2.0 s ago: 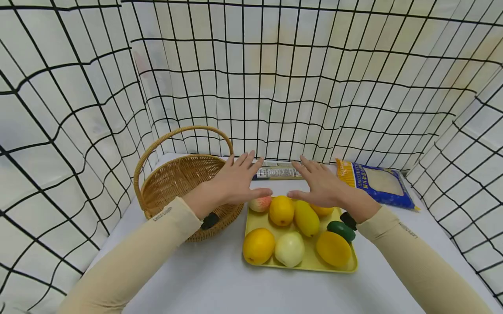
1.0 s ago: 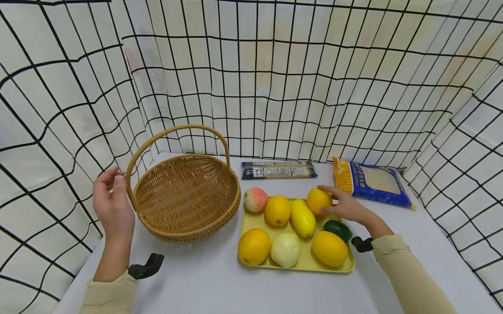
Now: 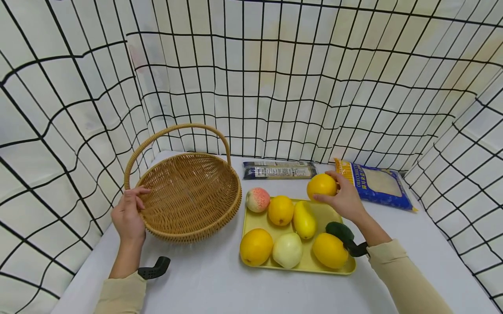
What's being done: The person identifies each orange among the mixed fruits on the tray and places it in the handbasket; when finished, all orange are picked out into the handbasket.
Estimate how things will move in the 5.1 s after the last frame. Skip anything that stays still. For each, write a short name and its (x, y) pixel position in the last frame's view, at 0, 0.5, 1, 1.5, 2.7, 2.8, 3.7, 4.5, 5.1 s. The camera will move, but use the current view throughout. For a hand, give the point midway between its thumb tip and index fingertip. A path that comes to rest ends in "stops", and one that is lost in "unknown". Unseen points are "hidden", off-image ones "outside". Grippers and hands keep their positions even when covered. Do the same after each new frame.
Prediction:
orange: (321, 188) (291, 182) (245, 188) (208, 199) (182, 223) (183, 224) (181, 220) stops
left hand: (129, 196) (133, 196) (135, 198) (137, 202) (136, 206) stops
right hand: (310, 183) (277, 177) (234, 183) (198, 193) (175, 217) (176, 216) (226, 198) (237, 235) (239, 248)

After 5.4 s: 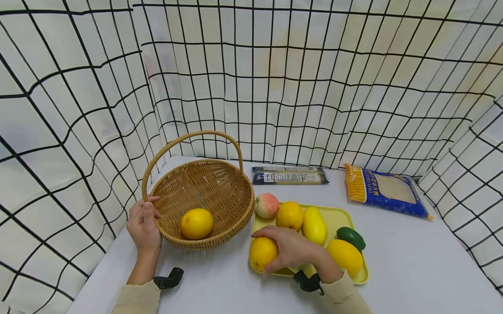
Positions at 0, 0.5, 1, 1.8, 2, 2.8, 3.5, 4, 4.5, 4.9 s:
orange: (264, 253) (268, 233) (269, 217) (234, 201) (226, 204) (217, 222) stops
right hand: (248, 252) (253, 230) (256, 213) (221, 197) (213, 201) (204, 221) (204, 217) (225, 212) (265, 218) (297, 222)

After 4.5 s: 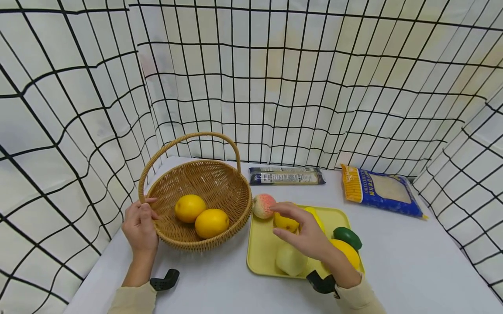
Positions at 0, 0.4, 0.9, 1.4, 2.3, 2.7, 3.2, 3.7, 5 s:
orange: (346, 254) (346, 254) (346, 254) (346, 254) (340, 261) (341, 256) (339, 228) (307, 217) (228, 203)
right hand: (263, 219) (294, 222) (327, 224) (338, 240) (322, 255) (325, 247) (326, 221) (294, 210) (214, 200)

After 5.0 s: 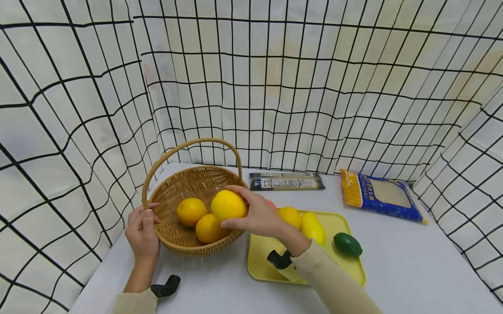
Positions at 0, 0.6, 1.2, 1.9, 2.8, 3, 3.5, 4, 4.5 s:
orange: (229, 207) (209, 224) (204, 231) (194, 236) (189, 215) stops
right hand: (215, 204) (195, 221) (190, 230) (192, 223) (264, 207) (277, 204) (281, 209) (276, 216) (276, 216)

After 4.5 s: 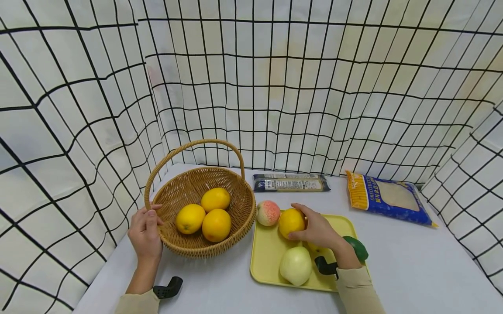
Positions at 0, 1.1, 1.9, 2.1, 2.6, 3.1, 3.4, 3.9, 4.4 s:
orange: (292, 224) (275, 204) (218, 217) (216, 217) (202, 229) (193, 234) stops
right hand: (280, 218) (264, 198) (208, 210) (204, 211) (191, 223) (190, 227) (193, 226) (213, 229) (241, 212)

